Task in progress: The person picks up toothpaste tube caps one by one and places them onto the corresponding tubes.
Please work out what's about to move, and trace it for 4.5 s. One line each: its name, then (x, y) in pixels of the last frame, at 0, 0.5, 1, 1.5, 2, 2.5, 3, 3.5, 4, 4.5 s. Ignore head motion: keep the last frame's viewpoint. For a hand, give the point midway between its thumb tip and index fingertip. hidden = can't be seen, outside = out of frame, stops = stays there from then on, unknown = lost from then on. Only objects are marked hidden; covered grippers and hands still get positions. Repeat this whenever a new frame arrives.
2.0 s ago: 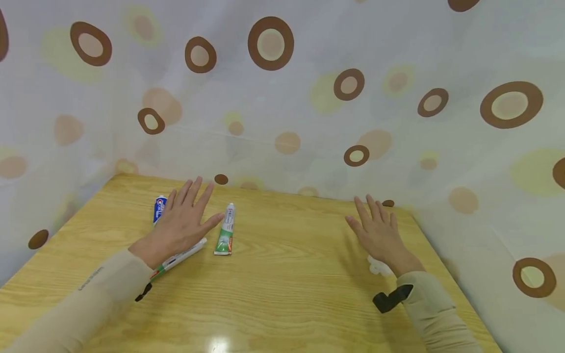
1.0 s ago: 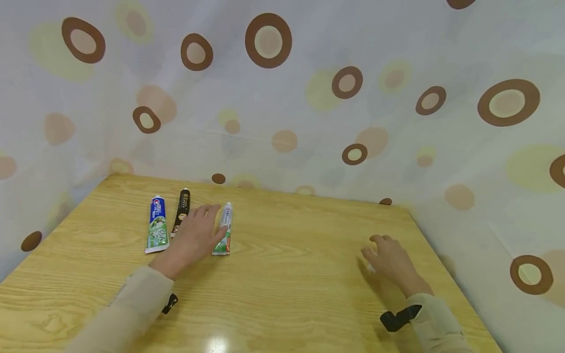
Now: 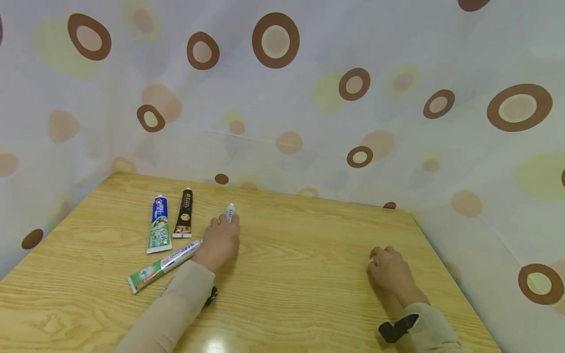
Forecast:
green and white toothpaste tube: (230, 215) (236, 216) (243, 219) (249, 218) (258, 209) (265, 210) (278, 221) (279, 225) (281, 228) (282, 230)
small white toothpaste cap: hidden (373, 258) (373, 257) (375, 251) (364, 244) (345, 233) (327, 227) (316, 227) stops
left hand: (243, 226) (241, 224) (248, 226) (253, 217) (262, 211) (271, 217) (279, 226) stops
right hand: (374, 257) (375, 256) (375, 253) (372, 244) (362, 236) (345, 230) (329, 223) (320, 223) (317, 225) (316, 226)

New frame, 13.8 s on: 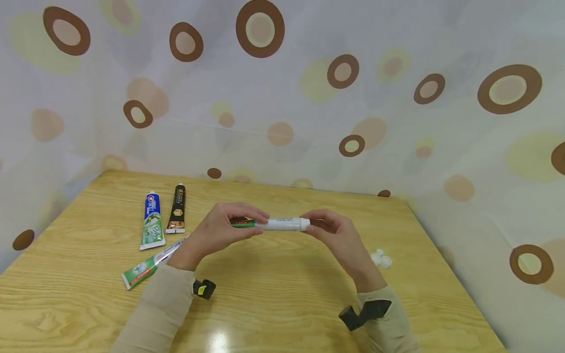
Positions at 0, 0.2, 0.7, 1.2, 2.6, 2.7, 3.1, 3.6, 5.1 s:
green and white toothpaste tube: (270, 225) (270, 223) (272, 226) (272, 226) (282, 214) (282, 213) (285, 208) (287, 207) (281, 214)
small white toothpaste cap: (305, 225) (305, 223) (306, 226) (306, 226) (315, 214) (315, 214) (312, 209) (312, 208) (310, 214)
left hand: (272, 225) (272, 225) (274, 227) (273, 228) (274, 213) (274, 213) (276, 209) stops
right hand: (309, 220) (311, 219) (310, 219) (312, 219) (321, 208) (320, 207) (317, 206) (316, 205) (320, 202)

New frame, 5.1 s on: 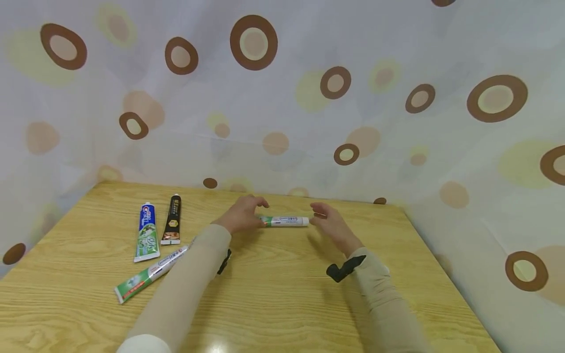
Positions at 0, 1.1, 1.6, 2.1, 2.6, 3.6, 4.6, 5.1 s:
green and white toothpaste tube: (152, 274) (152, 274) (152, 274) (152, 274) (156, 271) (166, 260) (188, 247) (205, 250)
small white toothpaste cap: (383, 270) (383, 270) (383, 270) (383, 270) (382, 269) (382, 269) (386, 255) (375, 251)
left hand: (273, 214) (221, 220) (190, 236) (180, 257) (176, 266) (190, 250) (209, 237) (224, 242)
right hand: (316, 210) (372, 227) (382, 241) (380, 250) (384, 256) (382, 265) (387, 250) (377, 242)

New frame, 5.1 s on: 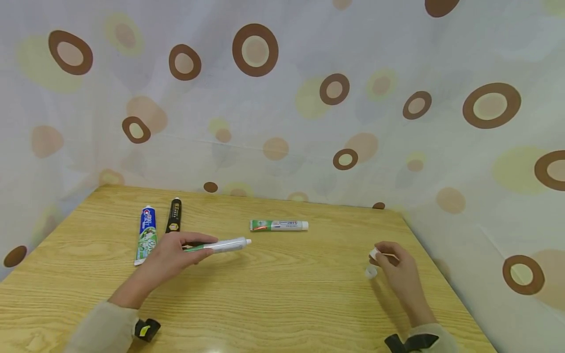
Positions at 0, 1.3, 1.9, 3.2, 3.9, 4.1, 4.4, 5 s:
green and white toothpaste tube: (208, 248) (245, 241) (258, 241) (261, 243) stops
small white toothpaste cap: (374, 254) (338, 241) (309, 240) (298, 241) (299, 243) stops
left hand: (224, 244) (253, 243) (264, 242) (265, 243) stops
right hand: (377, 246) (342, 236) (314, 235) (304, 237) stops

